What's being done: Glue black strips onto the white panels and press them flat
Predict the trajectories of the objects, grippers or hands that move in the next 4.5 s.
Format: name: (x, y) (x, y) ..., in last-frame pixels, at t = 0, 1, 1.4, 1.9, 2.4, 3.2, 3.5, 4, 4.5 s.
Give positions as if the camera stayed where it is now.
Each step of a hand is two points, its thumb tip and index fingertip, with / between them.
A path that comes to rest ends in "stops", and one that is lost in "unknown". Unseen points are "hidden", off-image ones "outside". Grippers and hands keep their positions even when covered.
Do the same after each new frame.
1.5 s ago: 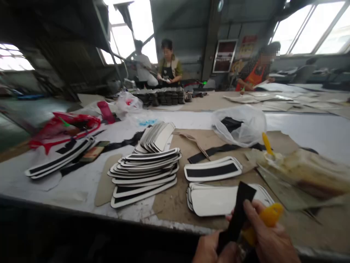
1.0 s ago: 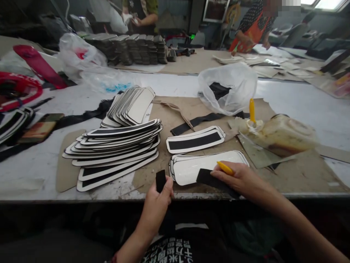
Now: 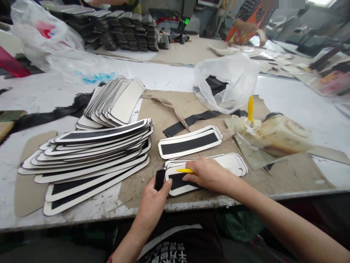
yellow-handled glue brush: (188, 171) (226, 159) (225, 157) (248, 161) (262, 188) (261, 219) (253, 215) (237, 181) (242, 175)
bunch of black strips: (160, 180) (158, 180) (159, 180) (158, 180) (146, 192) (139, 190) (138, 190) (95, 192) hidden
black fabric strip: (192, 179) (193, 176) (193, 177) (198, 176) (203, 182) (201, 195) (199, 193) (179, 177) (105, 134)
white rounded panel: (205, 173) (205, 173) (205, 173) (202, 178) (204, 187) (201, 200) (199, 196) (178, 179) (105, 135)
left hand: (172, 178)/(169, 184) (173, 180)/(164, 191) (174, 181)/(163, 196) (175, 180)/(166, 189) (162, 190)/(160, 199) (151, 186)/(154, 178) (151, 186)/(156, 188) (113, 184)/(113, 189) unknown
right hand: (187, 176)/(193, 174) (223, 163)/(227, 162) (222, 164)/(227, 163) (245, 161)/(249, 167) (241, 170)/(248, 179) (243, 197)/(243, 198) (243, 188)/(249, 200) (221, 170)/(225, 180) (248, 154)/(228, 160)

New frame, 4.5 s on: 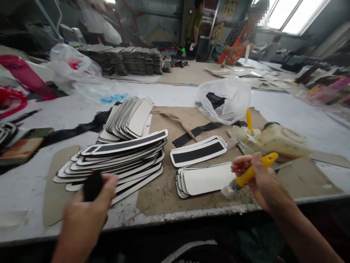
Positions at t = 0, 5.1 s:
yellow-handled glue brush: (249, 175) (255, 187)
right hand: (251, 156)/(235, 163) (247, 191)/(248, 196)

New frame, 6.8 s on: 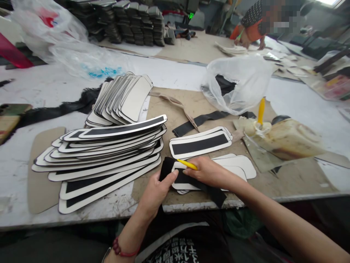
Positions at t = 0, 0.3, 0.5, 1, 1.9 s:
yellow-handled glue brush: (189, 165) (188, 164) (188, 165) (234, 176) (235, 168)
black fabric strip: (200, 184) (202, 185) (202, 185) (210, 180) (205, 177)
left hand: (178, 172)/(174, 178) (177, 172)/(174, 176) (178, 171)/(174, 176) (181, 173)/(175, 171) (185, 177)/(171, 180)
right hand: (186, 172)/(194, 176) (186, 171)/(192, 176) (186, 172)/(191, 175) (228, 180)/(233, 183) (231, 174)/(236, 174)

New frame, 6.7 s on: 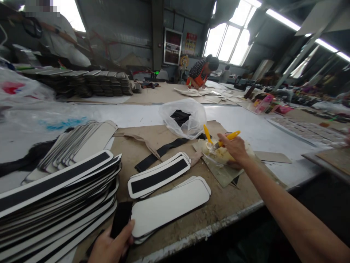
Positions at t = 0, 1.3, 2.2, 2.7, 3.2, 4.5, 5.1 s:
yellow-handled glue brush: (227, 140) (206, 194) (201, 220) (193, 216) (186, 213) (149, 198) (203, 188)
bunch of black strips: (121, 219) (123, 227) (111, 241) (129, 262) outside (117, 221) (118, 219)
black fabric strip: hidden hidden hidden (148, 232) (169, 211) (155, 214) (167, 209)
left hand: (136, 216)/(130, 238) (134, 226)/(131, 247) (119, 246)/(128, 247) outside outside (132, 217)/(128, 228) (133, 219)/(129, 224)
right hand: (221, 134)/(223, 142) (196, 187)/(197, 193) (181, 211)/(179, 216) unknown

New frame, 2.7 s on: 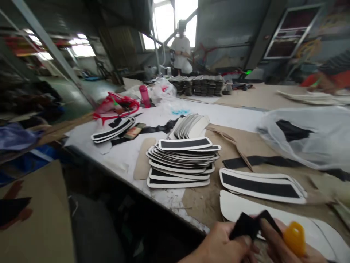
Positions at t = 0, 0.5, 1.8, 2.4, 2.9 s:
yellow-handled glue brush: (348, 260) (328, 246) (242, 194) (339, 240) (311, 223)
bunch of black strips: (243, 228) outside (214, 191) stops
black fabric strip: (266, 221) (289, 224) (249, 212) (263, 218) (255, 213)
left hand: (257, 235)/(257, 250) outside (227, 197)/(220, 202) (227, 199)/(218, 200) (228, 202)/(213, 201)

